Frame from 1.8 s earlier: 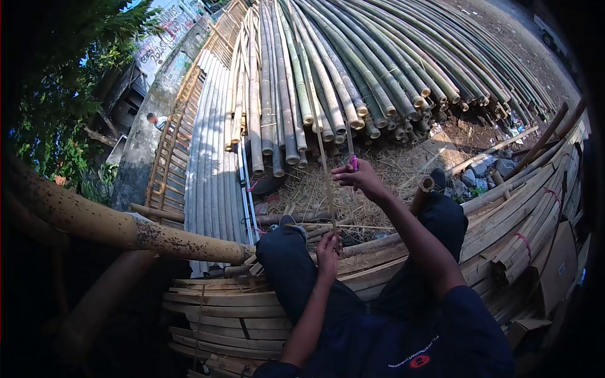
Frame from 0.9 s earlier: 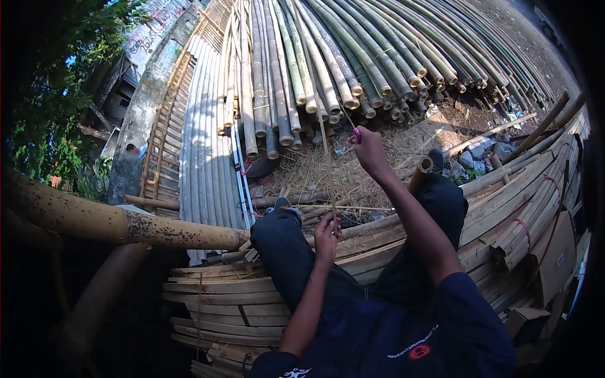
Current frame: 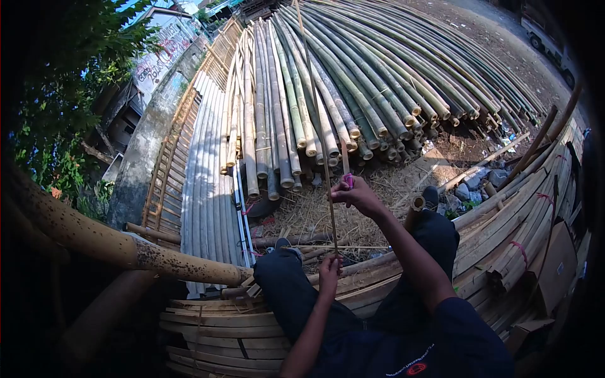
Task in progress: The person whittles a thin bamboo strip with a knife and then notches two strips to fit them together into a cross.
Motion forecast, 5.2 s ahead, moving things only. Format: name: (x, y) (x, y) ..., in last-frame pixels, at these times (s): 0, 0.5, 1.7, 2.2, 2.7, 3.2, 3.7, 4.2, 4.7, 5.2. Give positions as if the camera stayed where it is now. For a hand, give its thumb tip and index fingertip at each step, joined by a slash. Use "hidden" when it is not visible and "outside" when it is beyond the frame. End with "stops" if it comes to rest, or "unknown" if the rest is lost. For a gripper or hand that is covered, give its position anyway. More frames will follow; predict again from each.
thin bamboo strip: (324, 156) (325, 155) (308, 171) (324, 182) (313, 177) (346, 200) (332, 195) (329, 190) (295, 191) (308, 168)
knife with pink handle: (346, 168) (352, 167) (313, 231) (341, 183) (319, 219) (360, 168) (340, 180) (373, 158) (376, 166) (343, 184)
left hand: (336, 258)/(340, 254) (338, 257)/(344, 256) (318, 267)/(316, 253) (327, 287)/(325, 272) (323, 275)/(322, 261) (329, 330)/(330, 316) (323, 312)/(321, 299) (320, 315)/(319, 301) (306, 316)/(303, 303) (321, 279)/(317, 264)
right hand: (333, 192)/(348, 188) (335, 188)/(349, 186) (323, 224)/(329, 222) (346, 187)/(350, 191) (327, 218)/(334, 218) (359, 163)/(361, 176) (330, 188)/(335, 193) (367, 156)/(367, 164) (374, 175)/(380, 170) (342, 195)/(349, 186)

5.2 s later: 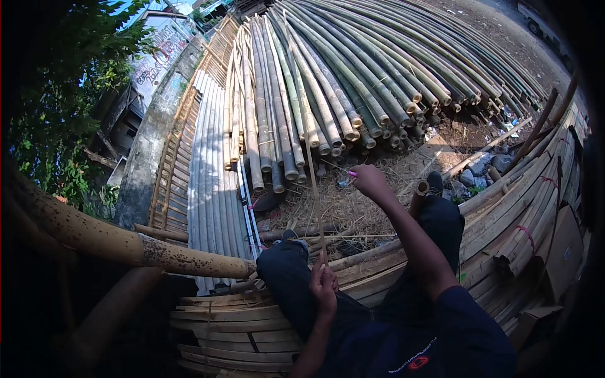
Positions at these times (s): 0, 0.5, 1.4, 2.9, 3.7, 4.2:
thin bamboo strip: (309, 156) (310, 144) (320, 144) (334, 159) (311, 156) (295, 164)
knife with pink handle: (346, 171) (347, 172) (343, 157) (334, 188) (316, 237) (312, 235)
left hand: (327, 267)/(322, 252) (327, 261)/(322, 246) (343, 247)/(341, 237) (336, 261)/(333, 244) (319, 258)/(315, 242) (311, 266)/(305, 249)
right hand: (345, 182)/(352, 173) (347, 191)/(347, 189) (332, 180)/(346, 177) (338, 188)/(344, 188) (326, 230)/(331, 226) (320, 225)/(327, 221)

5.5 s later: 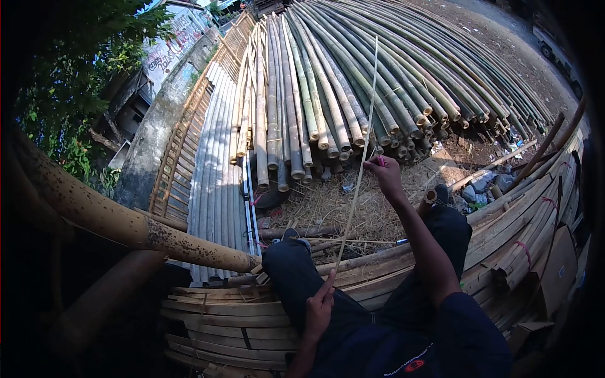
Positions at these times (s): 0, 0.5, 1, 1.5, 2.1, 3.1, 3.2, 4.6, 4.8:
thin bamboo strip: (362, 170) (317, 166) (358, 134) (360, 147) (324, 116) (334, 106) (337, 102) (352, 75) (337, 62)
knife with pink handle: (379, 158) (402, 148) (376, 147) (378, 152) (361, 172) (384, 148) (384, 147) (403, 142) (409, 139)
left hand: (332, 289)/(330, 270) (324, 284)/(325, 266) (353, 245)/(356, 230) (361, 232)/(365, 226) (332, 156)/(332, 146) (356, 192)/(363, 187) (358, 194)/(366, 190) (351, 117)/(366, 122) (331, 114)/(347, 112)
right hand: (366, 161)/(367, 165) (401, 151)/(406, 146) (367, 160)/(359, 161) (365, 164)/(360, 165) (352, 184)/(349, 182) (371, 157)/(365, 159) (371, 159)/(365, 160) (399, 144)/(410, 150) (403, 135)/(413, 146)

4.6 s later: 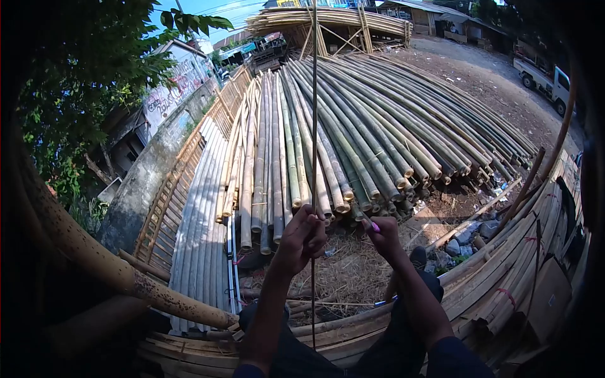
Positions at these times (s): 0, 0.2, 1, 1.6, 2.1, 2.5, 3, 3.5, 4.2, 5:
thin bamboo strip: (314, 170) (299, 161) (323, 246) (315, 246) (318, 251) (361, 260) (313, 260) (341, 267) (325, 273) (304, 272)
knife with pink handle: (368, 221) (373, 219) (329, 254) (312, 279) (309, 300) (360, 215) (308, 291) (360, 217) (328, 233) (302, 303)
left hand: (310, 210)/(325, 213) (291, 209)/(306, 207) (307, 294)/(316, 301) (309, 292)/(315, 297) (316, 296)/(322, 305) (339, 322)/(342, 332) (308, 303)/(314, 313) (326, 316)/(331, 327) (321, 318)/(324, 335) (307, 308)/(313, 323)
right hand: (363, 224)/(374, 228) (367, 216)/(377, 225) (320, 272)/(320, 273) (321, 280)/(326, 277) (319, 292)/(323, 287) (358, 213)/(362, 222) (318, 289)/(323, 286) (358, 218)/(361, 227) (335, 237)/(342, 241) (316, 291)/(321, 287)

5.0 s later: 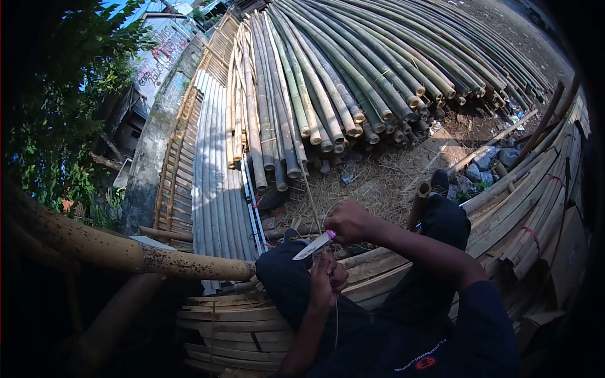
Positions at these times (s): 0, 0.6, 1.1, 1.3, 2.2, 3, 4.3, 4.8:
knife with pink handle: (317, 244) (310, 214) (341, 176) (314, 231) (313, 239) (305, 233) (316, 242) (313, 220)
left hand: (321, 251)/(329, 268) (313, 240)/(320, 256) (307, 249)/(313, 264) (314, 245)/(321, 259) (310, 249)/(317, 261) (311, 247)/(318, 259) (317, 250)/(320, 253) (313, 251)/(316, 254)
right hand: (330, 228)/(336, 223) (326, 208)/(333, 209) (341, 183)/(347, 186) (328, 228)/(334, 225) (326, 234)/(332, 232) (321, 219)/(330, 218) (327, 233)/(333, 229) (326, 213)/(332, 211)

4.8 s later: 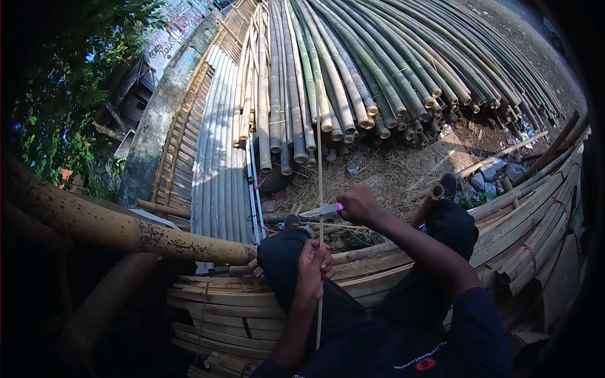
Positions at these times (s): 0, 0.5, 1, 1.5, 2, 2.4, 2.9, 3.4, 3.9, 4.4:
thin bamboo strip: (320, 189) (332, 195) (323, 197) (347, 199) (320, 201) (324, 201) (318, 199) (322, 195) (323, 197) (328, 195)
knife with pink handle: (324, 210) (375, 146) (317, 247) (374, 137) (320, 233) (320, 232) (323, 234) (319, 233) (336, 173) (316, 246)
left hand: (324, 243)/(326, 246) (323, 259)/(330, 265) (323, 248)/(327, 252) (337, 269)/(336, 271) (318, 260)/(326, 264) (329, 264)/(332, 268) (312, 250)/(321, 258) (322, 253)/(329, 261) (318, 260)/(326, 269) (322, 250)/(332, 254)
right hand: (339, 204)/(345, 203) (373, 149)/(379, 158) (334, 240)/(340, 235) (378, 139)/(384, 147) (337, 231)/(343, 227) (335, 230)/(345, 226) (341, 233)/(347, 229) (336, 225)/(342, 222) (349, 179)/(357, 180) (334, 243)/(341, 239)

